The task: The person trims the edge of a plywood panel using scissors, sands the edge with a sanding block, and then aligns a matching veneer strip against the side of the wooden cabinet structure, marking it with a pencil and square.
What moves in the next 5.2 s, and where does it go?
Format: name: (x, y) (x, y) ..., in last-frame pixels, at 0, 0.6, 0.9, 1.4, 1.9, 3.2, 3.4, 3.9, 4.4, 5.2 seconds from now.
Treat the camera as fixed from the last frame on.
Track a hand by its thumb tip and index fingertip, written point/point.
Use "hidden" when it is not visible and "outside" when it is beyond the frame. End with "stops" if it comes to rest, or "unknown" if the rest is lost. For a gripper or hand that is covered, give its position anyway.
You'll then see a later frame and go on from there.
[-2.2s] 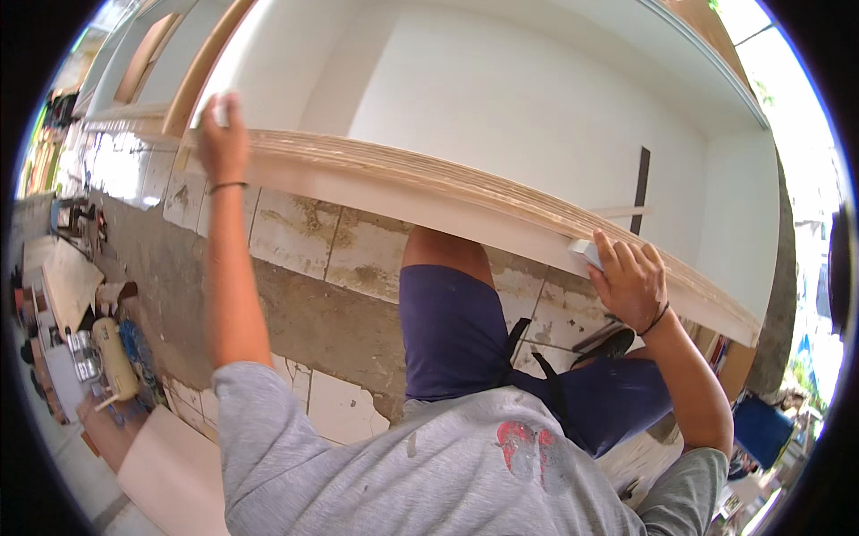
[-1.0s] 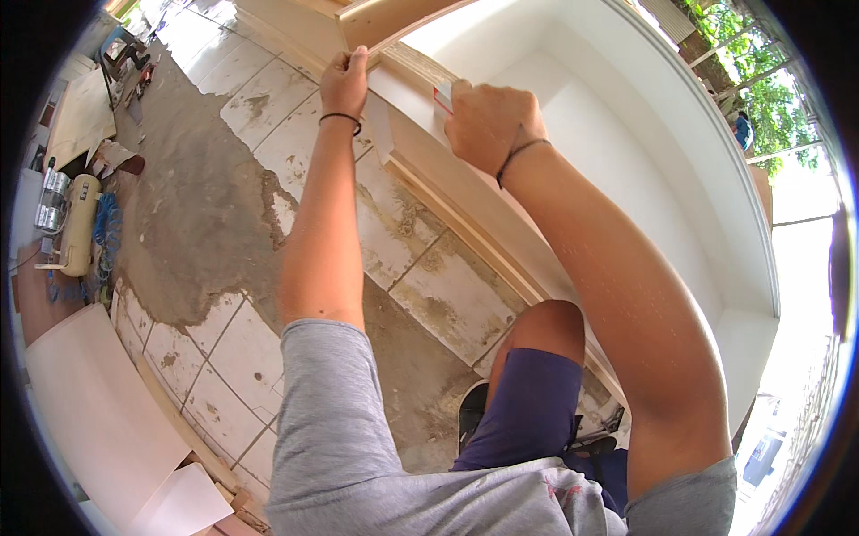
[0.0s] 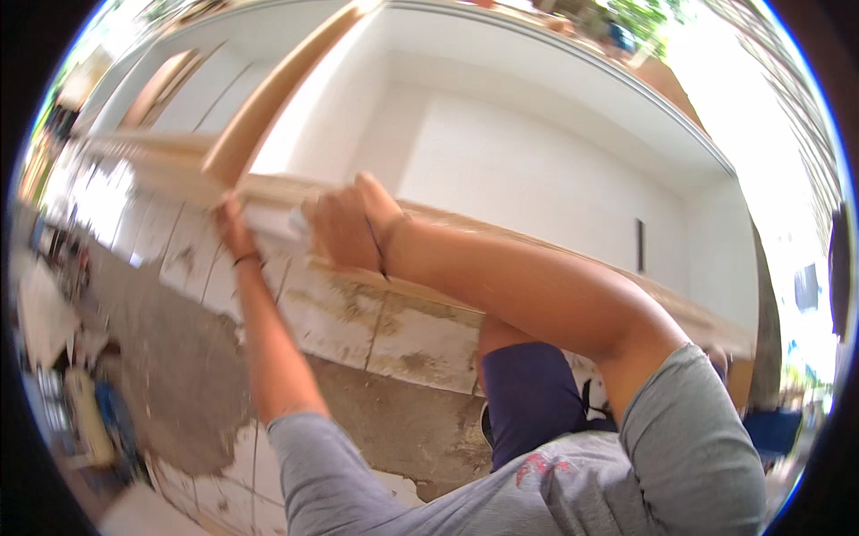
small gray block with red edge: (301, 221) (671, 332) (654, 334) (650, 331) (674, 334) (674, 334) (674, 334) (674, 334) (674, 334) hidden
light wood veneer strip: (634, 288) (634, 288) (634, 288) (634, 288) (634, 288) (634, 288) (634, 288) (640, 301) (678, 232) (805, 348)
left hand: (239, 199)/(241, 195) (227, 179)/(214, 186) (540, 238)/(530, 211) (522, 234)/(513, 222) (631, 295)/(610, 276) (649, 305)/(635, 291) (650, 303)/(636, 290) (648, 300)/(634, 288) (636, 290)/(627, 279) (717, 349)/(721, 324)
right hand: (334, 236)/(334, 225) (667, 352)/(673, 330) (649, 350)/(658, 331) (641, 353)/(657, 327) (742, 327)/(746, 314) (636, 321)/(626, 304) (635, 309)/(627, 295) (639, 313)/(631, 304) (675, 244)/(674, 242) (757, 382)/(760, 369)

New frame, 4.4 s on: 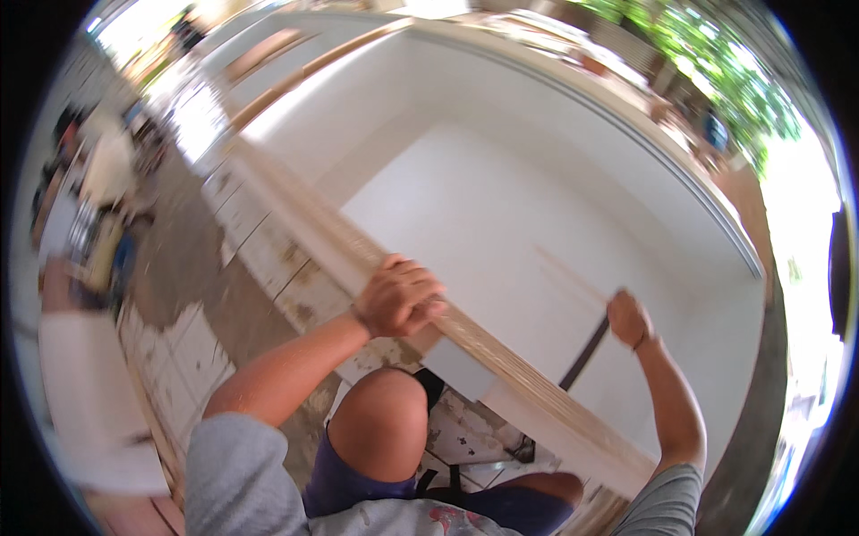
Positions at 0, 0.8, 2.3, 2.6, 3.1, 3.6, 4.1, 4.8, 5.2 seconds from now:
light wood veneer strip: (577, 277) (736, 514) outside outside outside outside outside stops
left hand: (441, 305)/(438, 290) (605, 463)/(630, 433) (608, 463)/(634, 434) (663, 481)/(686, 456) (673, 489)/(697, 478) stops
right hand: (612, 313)/(614, 310) outside/(674, 522) outside outside outside (662, 531)/(671, 525) (663, 525)/(665, 523) (669, 516)/(668, 517) (667, 517)/(667, 517)

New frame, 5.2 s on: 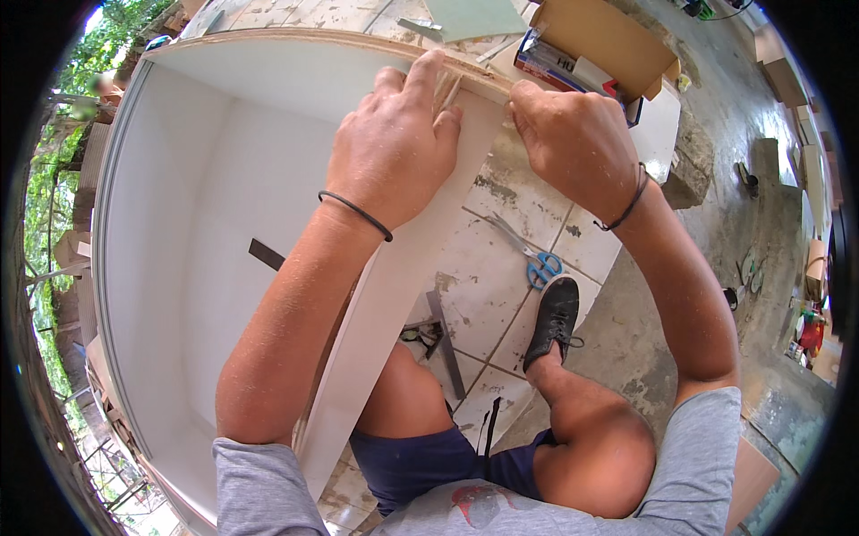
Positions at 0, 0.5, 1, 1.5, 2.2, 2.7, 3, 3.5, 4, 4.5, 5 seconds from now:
light wood veneer strip: (577, 138) (565, 123) (590, 141) (590, 148) (591, 169) (592, 168) (618, 176) (609, 167) (631, 177) (630, 140) (630, 106)
left hand: (448, 109)/(430, 55) (452, 108)/(432, 54) (451, 107)/(434, 55) (450, 109)/(432, 59) (457, 103)/(479, 64) (454, 101)/(464, 76) (449, 98)/(461, 71) (457, 99)/(475, 69) (477, 103)/(478, 79) stops
right hand: (529, 113)/(530, 109) (526, 111)/(533, 113) (520, 105)/(529, 107) (522, 116)/(520, 104) (553, 145)/(550, 148) (550, 146)/(549, 147) (539, 137)/(538, 139) (528, 127)/(524, 126) (533, 121)/(521, 117) (532, 117)/(519, 110) (523, 111)/(512, 108)

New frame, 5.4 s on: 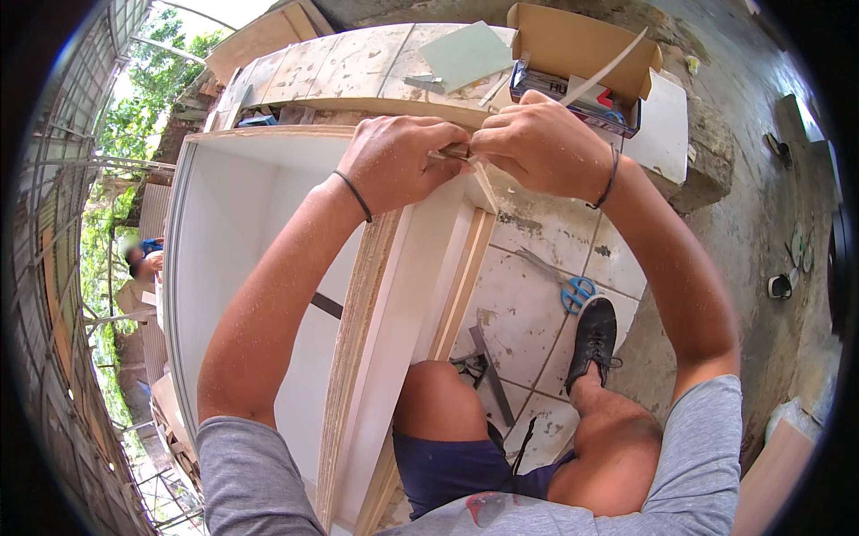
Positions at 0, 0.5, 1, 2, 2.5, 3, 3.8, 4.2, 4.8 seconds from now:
light wood veneer strip: (577, 92) (574, 93) (552, 143) (579, 185) (576, 250) (503, 311) (287, 353) (248, 416) (342, 470)
left hand: (458, 164)/(459, 142) (446, 161)/(457, 140) (443, 162)/(453, 140) (455, 172)/(442, 127) (451, 157)/(433, 139) (523, 273)/(531, 220) (192, 314)/(198, 312) (217, 457)/(224, 448) (355, 493)/(311, 487)
right hand: (488, 161)/(489, 158) (490, 159)/(485, 155) (561, 137)/(557, 134) (580, 175)/(569, 171) (578, 180)/(567, 167) (521, 227)/(521, 201) (439, 406)/(412, 380) (305, 347)/(290, 347) (308, 372)/(304, 379)

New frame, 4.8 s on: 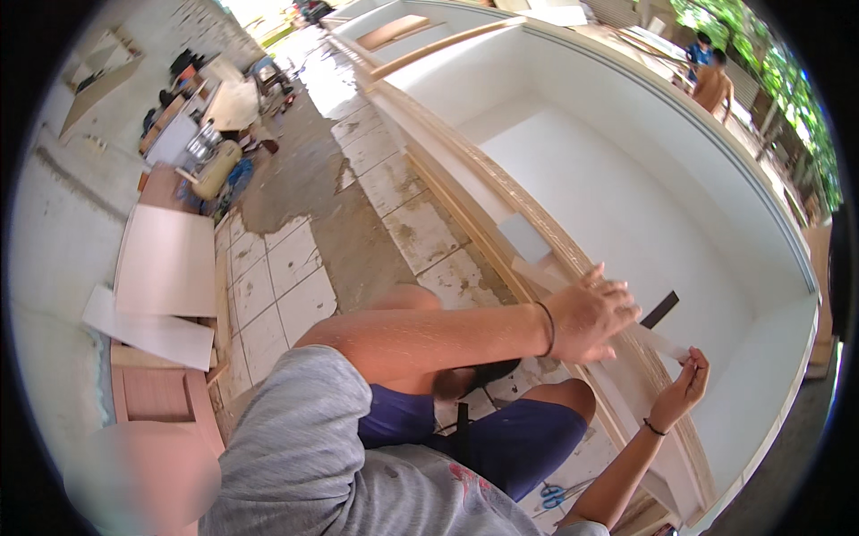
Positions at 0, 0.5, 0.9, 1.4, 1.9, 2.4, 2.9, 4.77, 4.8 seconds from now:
light wood veneer strip: (611, 315) (629, 345) (373, 110) (361, 92) (368, 93) (373, 90) (340, 122) hidden hidden
left hand: (612, 350)/(635, 304) (601, 355)/(606, 347) (378, 129)/(382, 120) (361, 99)/(358, 101) (369, 98)/(373, 95) (372, 95)/(368, 98) (373, 98)/(370, 100) (384, 95)/(383, 97) (384, 95)/(383, 96)
right hand: (691, 361)/(688, 349) (677, 345)/(673, 335) (518, 173)/(520, 159) (447, 138)/(462, 123) (447, 142)/(461, 124) (443, 139)/(457, 124) stops

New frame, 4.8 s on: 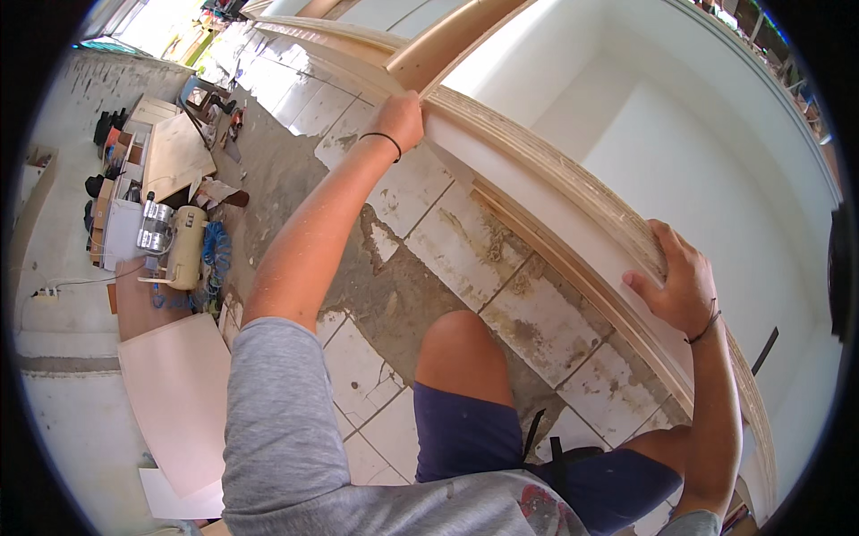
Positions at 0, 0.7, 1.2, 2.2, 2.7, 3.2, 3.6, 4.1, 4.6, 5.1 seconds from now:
small gray block with red edge: (740, 433) (740, 433) (740, 433) (740, 433) (731, 427) (747, 435) (516, 183) (469, 124) (462, 120) (449, 130)
light wood veneer strip: hidden (291, 251) (349, 186) (349, 186) (349, 186) (349, 186) (357, 191) (384, 212) (377, 208) (375, 203)
left hand: (418, 108)/(414, 109) (407, 113)/(402, 103) (607, 239)/(618, 205) (631, 270)/(630, 212) (646, 272)/(638, 221) (429, 86)/(432, 85) (454, 113)/(471, 106) (477, 123)/(498, 112) (472, 115)/(495, 103) (469, 114)/(493, 103)
right hand: (634, 275)/(650, 226) (618, 262)/(634, 218) (703, 470)/(720, 466) (674, 458)/(695, 451) (723, 444)/(744, 421) (741, 445)/(757, 436) (521, 172)/(543, 165) (464, 135)/(496, 127) (458, 133)/(486, 126) (447, 142)/(475, 135)

